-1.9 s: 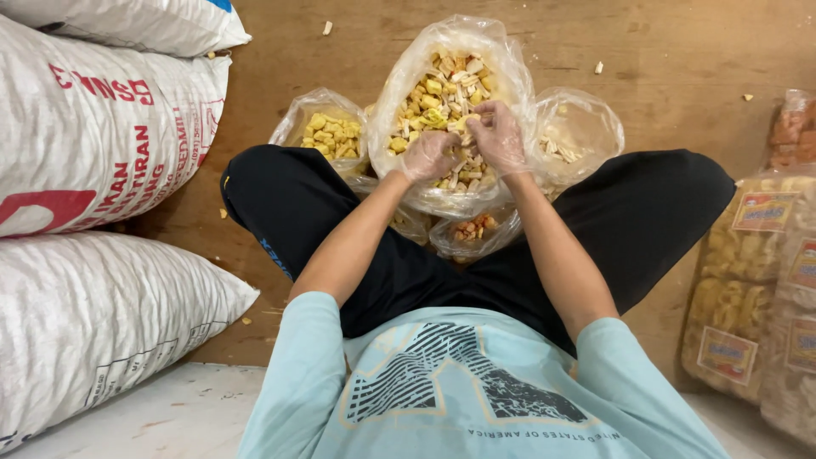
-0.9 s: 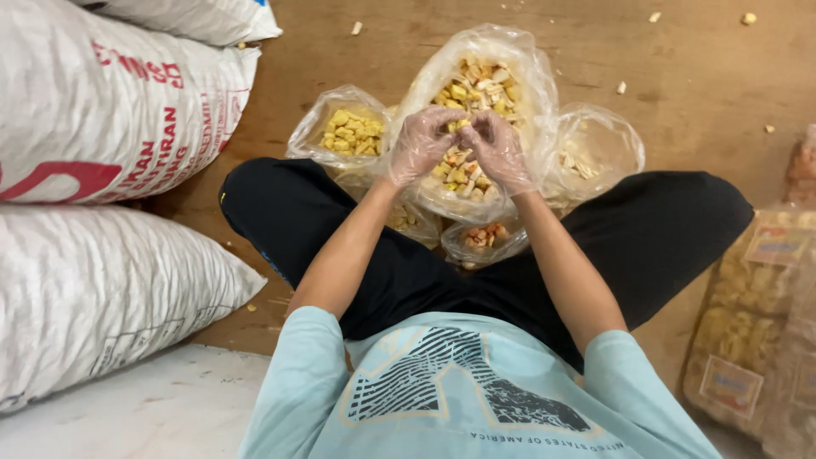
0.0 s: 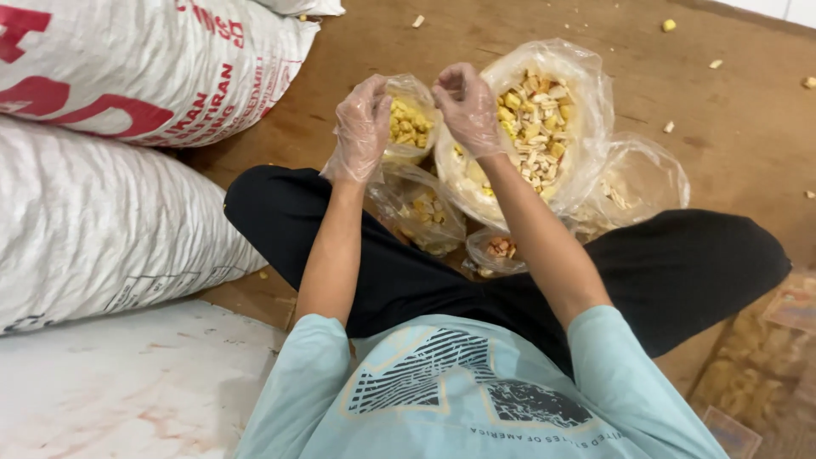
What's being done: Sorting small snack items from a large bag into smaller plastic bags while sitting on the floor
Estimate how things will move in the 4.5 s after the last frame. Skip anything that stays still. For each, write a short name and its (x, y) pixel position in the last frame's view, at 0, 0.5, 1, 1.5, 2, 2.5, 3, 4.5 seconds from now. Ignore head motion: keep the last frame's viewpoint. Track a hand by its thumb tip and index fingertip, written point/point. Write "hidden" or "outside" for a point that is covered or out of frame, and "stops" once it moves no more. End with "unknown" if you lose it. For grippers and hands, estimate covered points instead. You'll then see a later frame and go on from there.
left hand: (388, 94)/(390, 82) (511, 120)/(509, 144) (497, 144)/(497, 139) (508, 132)/(516, 130) (526, 142)/(537, 84) (491, 132)/(510, 113) (503, 130)/(506, 122) (493, 103)/(490, 86)
right hand: (435, 87)/(439, 83) (522, 104)/(512, 102) (511, 128)/(508, 117) (530, 142)/(539, 128) (543, 114)/(538, 112) (559, 114)/(551, 119) (558, 118)/(551, 120) (495, 98)/(504, 80)

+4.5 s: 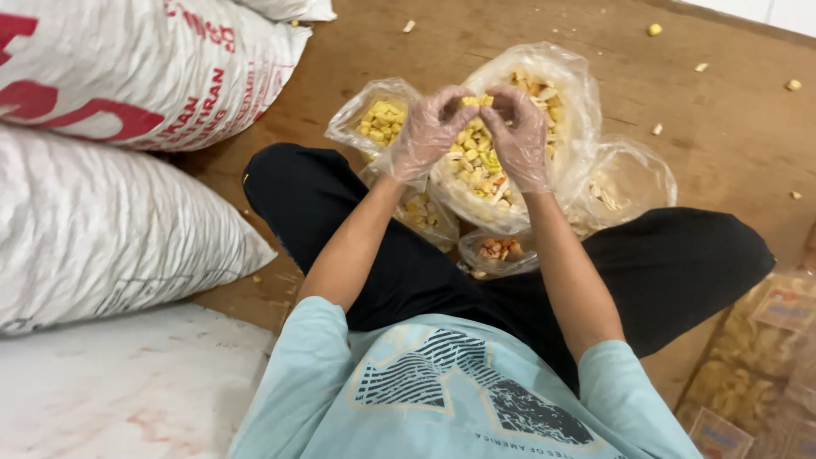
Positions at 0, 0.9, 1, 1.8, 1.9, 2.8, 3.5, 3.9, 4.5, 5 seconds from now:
white snack pieces: hidden hidden hidden hidden hidden hidden hidden hidden (527, 128) (594, 140)
left hand: (480, 110)/(476, 94) (401, 93)/(394, 77) (428, 95)/(424, 87) (496, 168)/(506, 152) (494, 176)/(504, 155) (493, 173)/(494, 168) (505, 143)/(506, 136) (513, 153)/(523, 135) (511, 139)/(514, 139) (595, 151)/(598, 136)
right hand: (482, 106)/(491, 88) (439, 100)/(443, 90) (468, 110)/(466, 104) (495, 189)/(506, 171) (500, 182)/(507, 166) (499, 167)/(503, 160) (521, 155)/(523, 147) (534, 138)/(527, 134) (523, 145)/(523, 149) (590, 155)/(595, 145)

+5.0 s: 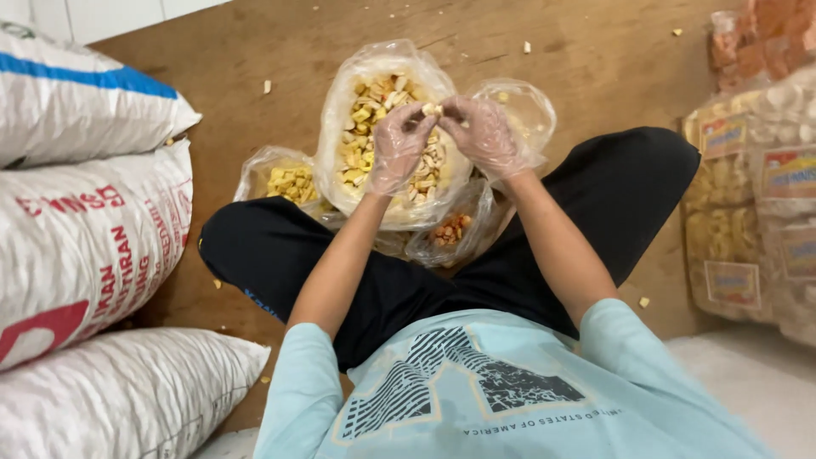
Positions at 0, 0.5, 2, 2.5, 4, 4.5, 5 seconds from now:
left hand: (438, 118)/(432, 105) (496, 92)/(501, 94) (400, 155)/(398, 152) (386, 133)/(388, 129) (489, 93)/(497, 90) (396, 161)/(399, 141) (393, 163)/(397, 150)
right hand: (438, 123)/(436, 113) (529, 99)/(531, 76) (400, 151)/(395, 144) (386, 136)/(385, 122) (508, 99)/(510, 79) (418, 151)/(407, 139) (398, 135)/(401, 123)

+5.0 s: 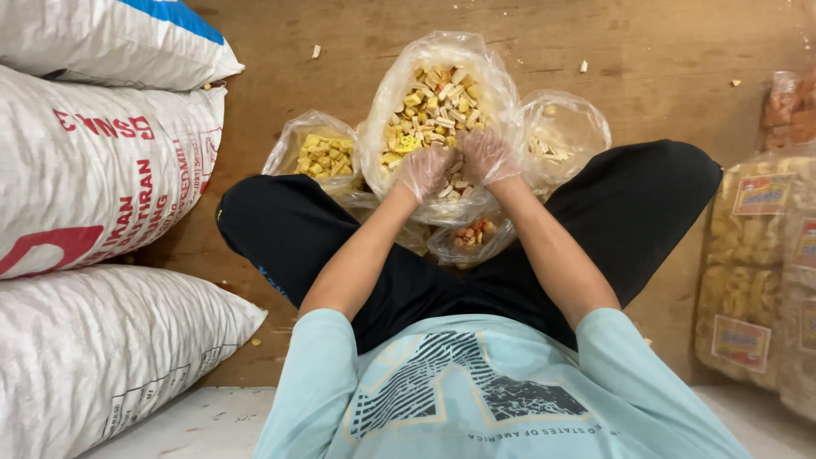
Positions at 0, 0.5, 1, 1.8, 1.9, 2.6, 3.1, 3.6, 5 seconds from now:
white snack pieces: hidden (451, 148) (444, 136) (437, 132) (442, 132) (543, 124) hidden hidden hidden
left hand: (442, 167)/(449, 156) (445, 156)/(440, 160) (437, 134)/(445, 125) (440, 132)/(445, 125) (447, 134)/(448, 129) (536, 134)/(543, 130) (475, 122)/(493, 121) (436, 176)/(438, 177) (436, 141)/(427, 123)
right hand: (455, 141)/(460, 130) (453, 150)/(451, 141) (446, 144)/(442, 118) (442, 134)/(448, 122) (445, 131)/(451, 120) (541, 130)/(543, 112) (553, 124)/(548, 117) (452, 182)/(449, 171) (445, 133)/(445, 119)

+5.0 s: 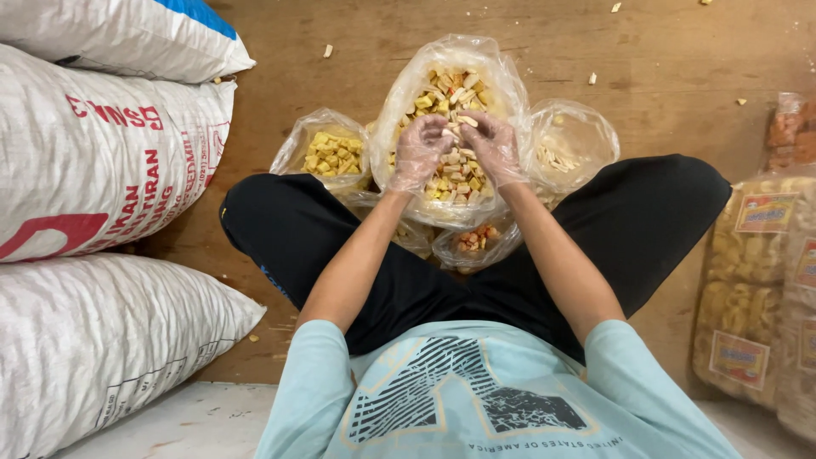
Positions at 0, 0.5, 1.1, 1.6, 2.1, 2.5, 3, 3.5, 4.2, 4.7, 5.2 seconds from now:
white snack pieces: (462, 124) (446, 124) (449, 121) (446, 119) (462, 125) (532, 119) hidden hidden hidden hidden hidden
left hand: (452, 134)/(443, 115) (445, 126)/(433, 110) (455, 127)/(445, 110) (448, 124)/(443, 107) (467, 133)/(466, 119) (534, 118)/(535, 115) (551, 101)/(563, 95) (440, 145)/(449, 126) (453, 131)/(446, 124) (447, 121)/(450, 125) (453, 119)/(452, 111)
right hand: (461, 126)/(462, 112) (456, 123)/(451, 135) (455, 122)/(454, 114) (453, 128)/(449, 111) (457, 129)/(461, 120) (537, 121)/(535, 114) (596, 117)/(599, 106) (445, 153)/(440, 126) (446, 133)/(436, 118) (448, 130)/(442, 117) (452, 121)/(452, 102)

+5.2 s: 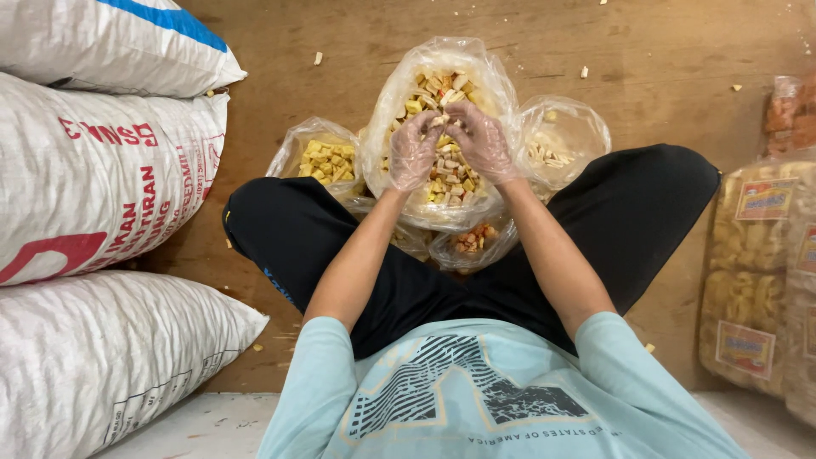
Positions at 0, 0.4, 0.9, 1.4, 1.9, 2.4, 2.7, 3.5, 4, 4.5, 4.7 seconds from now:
white snack pieces: (441, 120) (444, 121) (448, 120) (456, 121) (520, 119) hidden hidden hidden hidden hidden hidden
left hand: (445, 125)/(444, 117) (451, 127)/(451, 115) (450, 126)/(451, 114) (463, 132)/(462, 122) (518, 129)/(515, 123) (540, 124)/(542, 111) (457, 142)/(469, 136) (430, 175)/(435, 172) (430, 145)/(434, 143) (430, 134)/(433, 124) (430, 128)/(432, 116)
right hand: (445, 127)/(443, 109) (443, 125)/(439, 110) (442, 125)/(439, 109) (464, 135)/(448, 109) (528, 128)/(522, 106) (563, 125)/(564, 102) (470, 149)/(466, 134) (422, 155)/(429, 153) (437, 151)/(433, 138) (435, 144)/(443, 126) (428, 147)/(437, 129)

